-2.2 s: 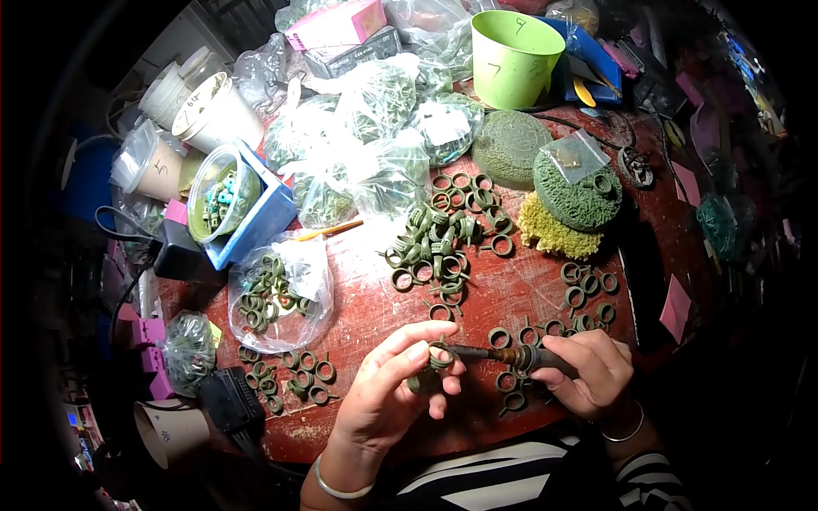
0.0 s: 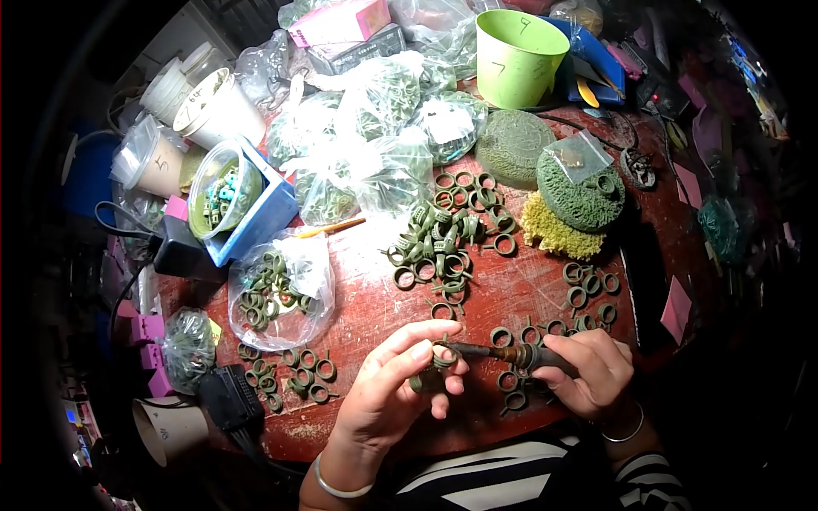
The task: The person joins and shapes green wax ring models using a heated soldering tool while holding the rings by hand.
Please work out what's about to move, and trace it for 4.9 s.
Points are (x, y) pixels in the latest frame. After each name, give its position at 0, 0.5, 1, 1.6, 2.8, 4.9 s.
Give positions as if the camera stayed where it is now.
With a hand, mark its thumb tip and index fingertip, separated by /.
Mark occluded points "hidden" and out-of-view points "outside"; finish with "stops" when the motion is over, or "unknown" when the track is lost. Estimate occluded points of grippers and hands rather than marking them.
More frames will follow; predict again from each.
right hand: (532, 373)/(551, 337) (532, 374)/(552, 336) (533, 373)/(551, 337) (537, 373)/(558, 335) (545, 374)/(571, 335) (531, 373)/(556, 339)

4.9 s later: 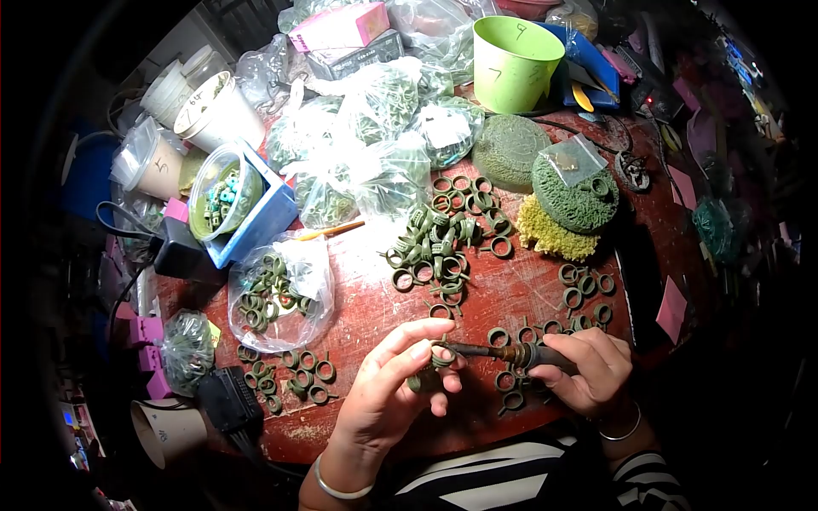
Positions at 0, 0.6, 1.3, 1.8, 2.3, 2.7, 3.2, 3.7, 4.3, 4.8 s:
soldering iron with dark handle: (521, 355) (525, 356) (523, 357) (523, 358) (521, 354) (527, 358) (536, 356) (568, 316) (601, 282) (582, 323)
right hand: (528, 372)/(552, 338) (530, 373)/(553, 338) (529, 373)/(553, 338) (530, 375)/(555, 338) (528, 372)/(551, 337) (532, 376)/(555, 338) (538, 376)/(563, 333) (569, 335)/(594, 311) (611, 301)/(629, 289) (591, 331)/(607, 304)

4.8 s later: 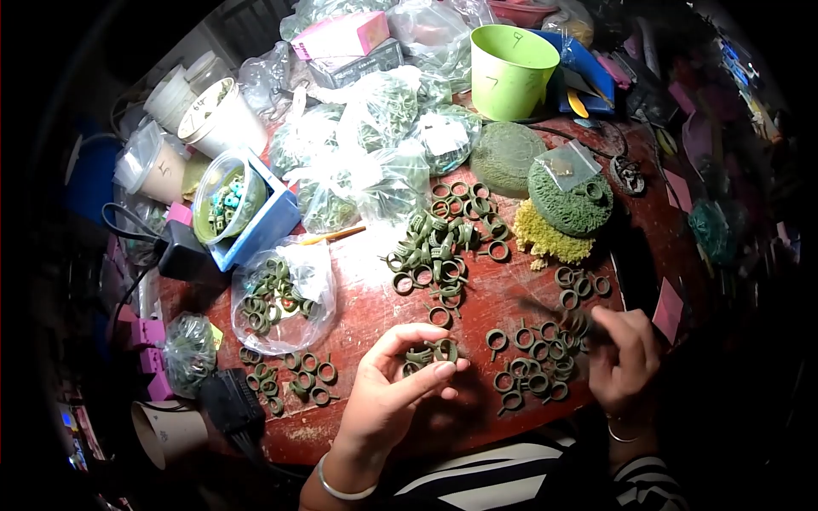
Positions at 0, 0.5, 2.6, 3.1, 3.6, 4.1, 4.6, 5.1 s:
soldering iron with dark handle: (578, 323) (531, 349) hidden (518, 357) stops
left hand: (445, 368)/(440, 333) (411, 342)/(435, 317) (414, 346)/(443, 322) stops
right hand: (587, 331)/(602, 304) (536, 368)/(561, 331) unknown

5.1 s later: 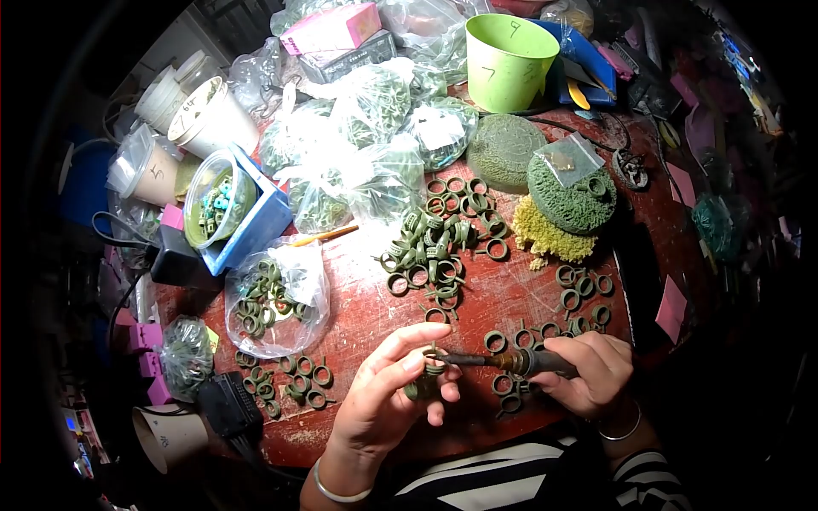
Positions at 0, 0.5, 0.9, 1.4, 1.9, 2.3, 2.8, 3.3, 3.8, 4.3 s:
soldering iron with dark handle: (518, 362) (516, 361) (515, 361) (529, 365) (529, 363) (530, 356) (617, 263) stops
left hand: (410, 357)/(439, 325) (411, 355)/(438, 327) (411, 359)/(440, 326) (420, 365)/(441, 328) (444, 378)/(437, 344) (448, 377)/(433, 342) (445, 387)/(437, 347) (434, 379)/(434, 345) (430, 376)/(427, 356) (419, 367)/(428, 367)

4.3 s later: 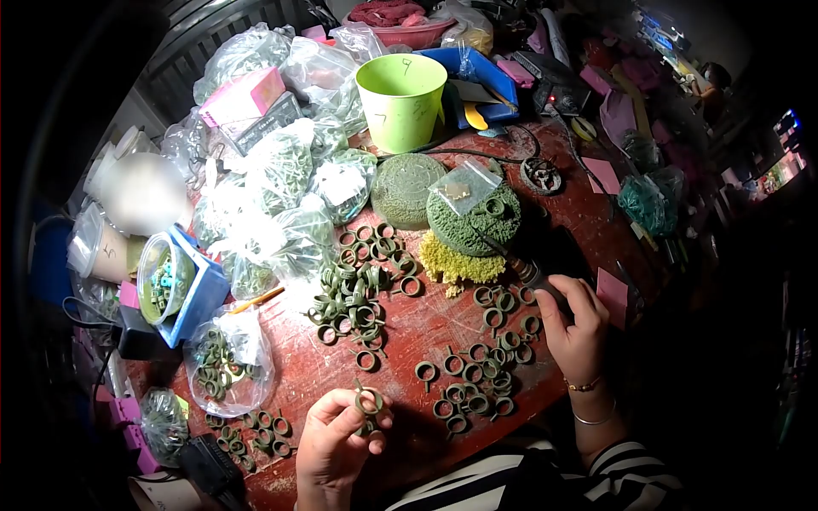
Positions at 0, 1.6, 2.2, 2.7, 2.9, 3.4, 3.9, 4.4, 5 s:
soldering iron with dark handle: (527, 271) (526, 272) (503, 340) (451, 377) (449, 378) (445, 379) (444, 379) (480, 344) (537, 273)
left hand: (352, 406)/(361, 404) (353, 402)/(357, 404) (339, 391)/(356, 393) (341, 390)/(361, 391) (342, 390)/(362, 391) (340, 389)/(362, 390) (341, 388)/(363, 391) (342, 390)/(362, 390) (341, 392)/(352, 381)
right hand: (540, 291)/(553, 277) (539, 292)/(552, 279) (510, 353)/(519, 325) (466, 391)/(475, 358) (462, 393)/(470, 360) (461, 392)/(467, 361) (460, 391)/(466, 361) (488, 363)/(501, 329) (545, 292)/(558, 277)

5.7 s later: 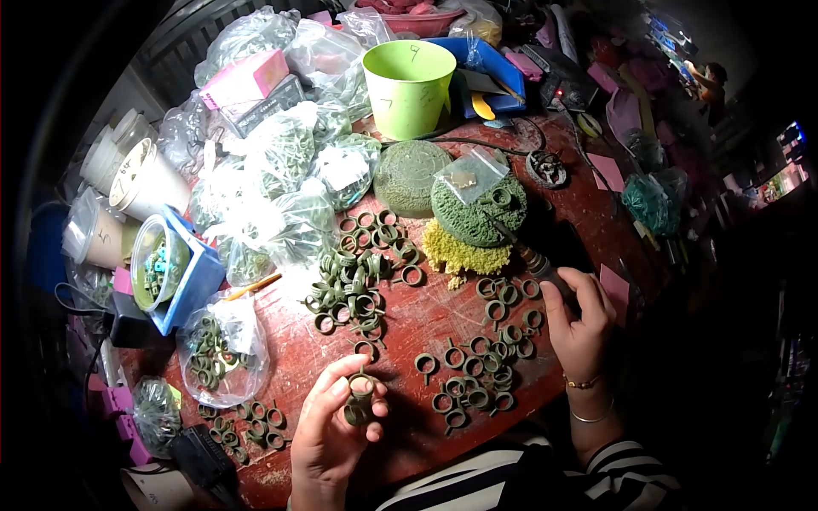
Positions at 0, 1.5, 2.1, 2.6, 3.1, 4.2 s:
soldering iron with dark handle: (539, 264) (520, 307) (445, 379) stops
right hand: (546, 286)/(561, 271) (524, 329)/(534, 305) (463, 392)/(470, 357) stops

